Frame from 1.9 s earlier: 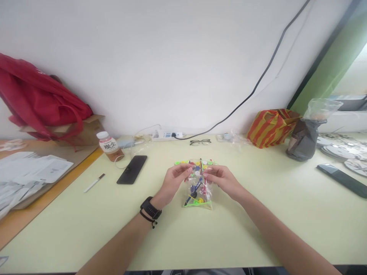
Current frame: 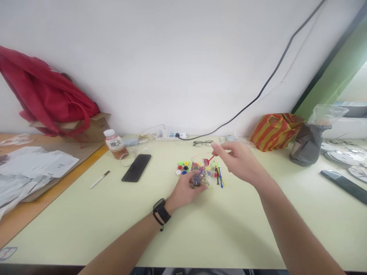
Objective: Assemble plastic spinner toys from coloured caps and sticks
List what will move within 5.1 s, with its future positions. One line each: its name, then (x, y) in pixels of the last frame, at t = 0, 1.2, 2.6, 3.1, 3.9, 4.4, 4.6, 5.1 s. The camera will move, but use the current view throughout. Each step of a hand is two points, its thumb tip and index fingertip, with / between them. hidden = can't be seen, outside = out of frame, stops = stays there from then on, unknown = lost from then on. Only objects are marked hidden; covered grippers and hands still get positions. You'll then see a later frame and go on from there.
assembled red spinner: (207, 162) hidden hidden (199, 181) (205, 183) (202, 182) (202, 182) (200, 180)
left hand: (208, 187)/(205, 177) (207, 181)/(206, 176) (201, 172)/(206, 168) (199, 171)/(205, 168) (203, 174)/(208, 171) (204, 174)/(210, 172) (204, 174)/(209, 172) (198, 169)/(204, 167)
right hand: (210, 146)/(218, 164) (199, 161)/(217, 179) (213, 179)/(212, 182) (214, 181)/(210, 183) (219, 182)/(217, 185) unknown

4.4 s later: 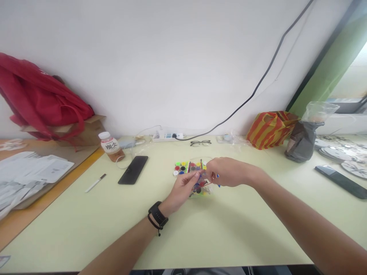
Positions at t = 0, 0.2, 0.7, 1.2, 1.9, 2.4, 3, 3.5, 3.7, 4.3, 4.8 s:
clear zip bag of spinners: (201, 183) (201, 183) (199, 181) (200, 181) (201, 194) (205, 193) (204, 194) (204, 192) (204, 190) stops
assembled red spinner: (200, 182) (199, 182) (197, 181) (198, 180) (199, 191) (202, 190) (201, 190) (202, 188) (201, 186) stops
left hand: (201, 174)/(207, 172) (201, 175)/(207, 172) (195, 169)/(201, 167) (196, 170)/(202, 169) (196, 175)/(196, 171) (191, 169)/(195, 172) (197, 175)/(195, 173) (195, 175)/(196, 173) (192, 173)/(196, 173) (194, 175)/(195, 173) (195, 175)/(195, 174)

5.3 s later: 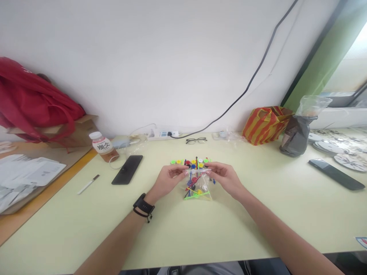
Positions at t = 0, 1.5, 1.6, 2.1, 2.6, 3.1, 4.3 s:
clear zip bag of spinners: (197, 186) (199, 198) (199, 199) (198, 203) (205, 212) (202, 207) (242, 146)
assembled red spinner: (194, 180) (197, 191) (196, 193) (196, 197) (203, 206) (199, 201) (241, 147)
left hand: (189, 174)/(190, 170) (196, 183)/(196, 182) (198, 184)/(199, 184) (199, 188)/(198, 191) (199, 198)/(190, 200) (196, 191)/(190, 197) (197, 182)/(195, 195)
right hand: (206, 172)/(204, 168) (200, 181)/(201, 187) (200, 181)/(200, 188) (203, 187)/(210, 193) (211, 197)/(215, 201) (212, 185)/(226, 197) (251, 148)/(250, 149)

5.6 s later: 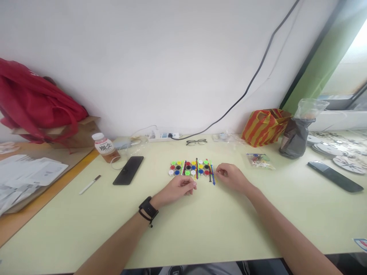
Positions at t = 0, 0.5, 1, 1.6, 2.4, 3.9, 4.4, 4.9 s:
blue arrow stick: (213, 175) (216, 176) (216, 172) (220, 171) (222, 166) (208, 174) (207, 184) (207, 185)
blue round cap: (201, 172) (201, 172) (201, 172) (201, 172) (201, 172) (203, 176) (198, 191) (200, 197)
left hand: (197, 184)/(195, 192) (198, 184)/(196, 192) (197, 185)/(196, 192) (197, 185)/(195, 193) (197, 186)/(196, 193) (200, 189)/(196, 194) (202, 197)/(200, 192) (201, 189)/(197, 181)
right hand: (218, 173)/(219, 176) (215, 174)/(217, 176) (215, 175)/(214, 171) (217, 174)/(212, 170) (223, 170)/(217, 167) (208, 176)/(205, 176) (204, 183)/(199, 188) (206, 187)/(200, 193)

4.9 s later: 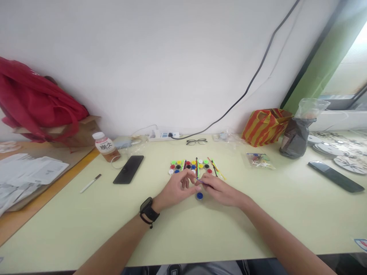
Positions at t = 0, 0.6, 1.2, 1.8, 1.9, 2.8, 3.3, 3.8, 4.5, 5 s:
blue arrow stick: (205, 184) (203, 176) (198, 180) (199, 185) (200, 186) (195, 194) (194, 189) (193, 188) (192, 191) (198, 191)
left hand: (201, 189)/(197, 181) (201, 196)/(197, 195) (198, 183)/(193, 180) (199, 187)/(196, 188) (199, 187)/(196, 188) (200, 195)/(200, 198) (196, 191)/(200, 190) (197, 190)/(198, 192) (198, 190)/(197, 193) (191, 174)/(193, 175)
right hand: (206, 186)/(200, 192) (205, 179)/(199, 184) (206, 182)/(206, 184) (202, 186)/(201, 189) (203, 187)/(203, 188) (205, 192)/(204, 193) (202, 189)/(203, 192) (203, 190)/(203, 193) (204, 190)/(204, 193) (203, 179)/(213, 194)

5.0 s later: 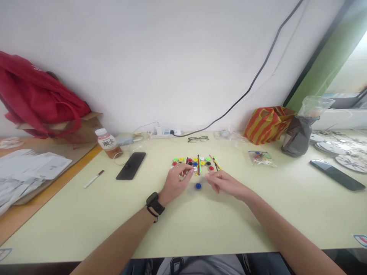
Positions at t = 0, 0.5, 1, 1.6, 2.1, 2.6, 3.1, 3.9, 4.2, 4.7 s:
red arrow stick: (212, 157) (212, 157) (212, 157) (216, 162) (216, 161) (223, 152) (219, 163) (219, 169) (208, 178) (212, 179)
red round cap: (211, 168) (211, 168) (211, 168) (211, 168) (211, 168) (211, 168) (211, 168) (210, 175) (199, 182) (200, 185)
left hand: (193, 171)/(194, 172) (192, 171)/(194, 172) (189, 167)/(194, 170) (187, 168)/(193, 168) (192, 170)/(194, 170) (193, 171)/(194, 171) (194, 174)/(196, 174) (200, 182)/(200, 183) (200, 184)/(202, 183) (202, 187)/(204, 189)
right hand: (205, 175)/(214, 190) (221, 159)/(224, 166) (223, 170)/(218, 170) (220, 169)/(218, 171) (223, 168)/(218, 167) (230, 157)/(227, 154) (230, 161)/(226, 162) (227, 165)/(224, 168) (216, 175)/(213, 177) (216, 170)/(214, 165)

